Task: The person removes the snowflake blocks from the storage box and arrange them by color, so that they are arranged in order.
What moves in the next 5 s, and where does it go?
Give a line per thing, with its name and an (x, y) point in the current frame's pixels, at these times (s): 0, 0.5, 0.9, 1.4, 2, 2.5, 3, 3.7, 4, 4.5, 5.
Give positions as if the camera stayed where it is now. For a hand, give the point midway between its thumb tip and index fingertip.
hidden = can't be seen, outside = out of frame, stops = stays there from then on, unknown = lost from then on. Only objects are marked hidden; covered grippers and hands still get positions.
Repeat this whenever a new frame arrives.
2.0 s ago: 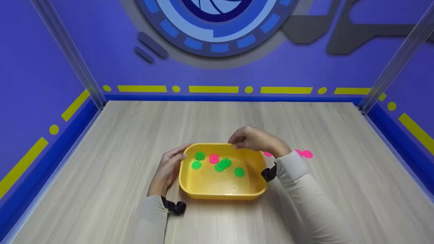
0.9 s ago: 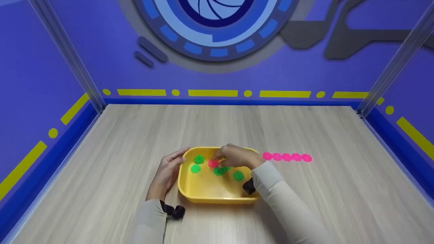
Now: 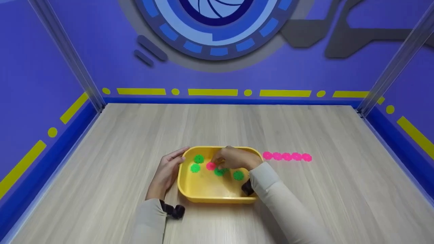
pink snowflake block: (211, 166) (210, 167) (209, 169) (209, 173) (209, 176) (211, 175) (215, 172) (222, 166) (226, 162) (234, 157) (245, 152)
right hand: (217, 169) (214, 172) (213, 172) (213, 176) (213, 177) (213, 175) (217, 170) (223, 165) (227, 162) (236, 157) (246, 153)

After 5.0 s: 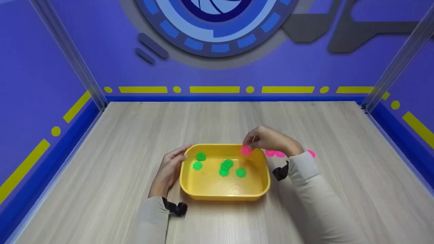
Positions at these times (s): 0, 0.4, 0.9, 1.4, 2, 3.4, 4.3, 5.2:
pink snowflake block: (247, 150) (256, 147) (269, 146) (285, 146) (300, 148) (320, 152) stops
right hand: (249, 150) (258, 148) (271, 145) (287, 146) (303, 147) (322, 151) (320, 153) (315, 144)

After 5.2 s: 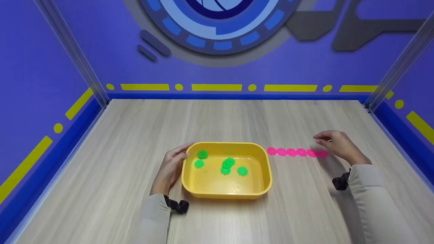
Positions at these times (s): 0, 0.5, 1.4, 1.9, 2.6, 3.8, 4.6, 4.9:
right hand: (317, 143) (306, 139) (270, 142) (253, 154) (242, 164) (243, 175) stops

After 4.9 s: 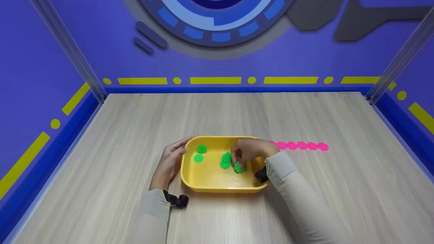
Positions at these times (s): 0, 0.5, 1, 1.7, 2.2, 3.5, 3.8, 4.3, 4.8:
green snowflake block: (239, 167) (238, 164) (243, 155) (258, 145) (268, 143) (276, 154) (276, 155) stops
right hand: (240, 168) (240, 164) (247, 155) (261, 145) (271, 144) (280, 152) (279, 155) stops

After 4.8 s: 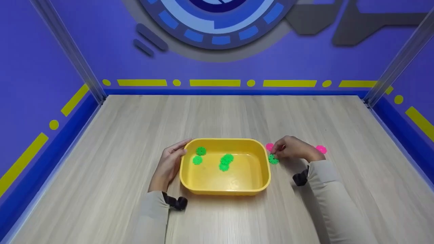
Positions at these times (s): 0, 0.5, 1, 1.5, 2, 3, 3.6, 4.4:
right hand: (276, 159) (276, 159) (276, 157) (277, 151) (269, 146) (244, 148) (233, 154) (231, 161)

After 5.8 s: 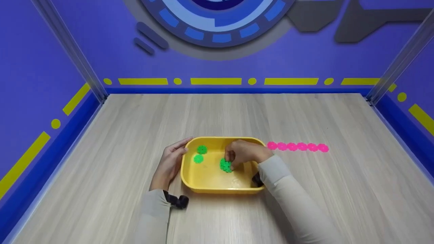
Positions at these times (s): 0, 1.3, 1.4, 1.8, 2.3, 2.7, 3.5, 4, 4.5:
green snowflake block: (229, 166) (231, 165) (232, 163) (235, 158) (244, 151) (255, 147) (274, 148) (281, 152) (285, 157)
right hand: (233, 168) (236, 163) (236, 162) (239, 156) (247, 151) (257, 147) (276, 147) (284, 151) (287, 155)

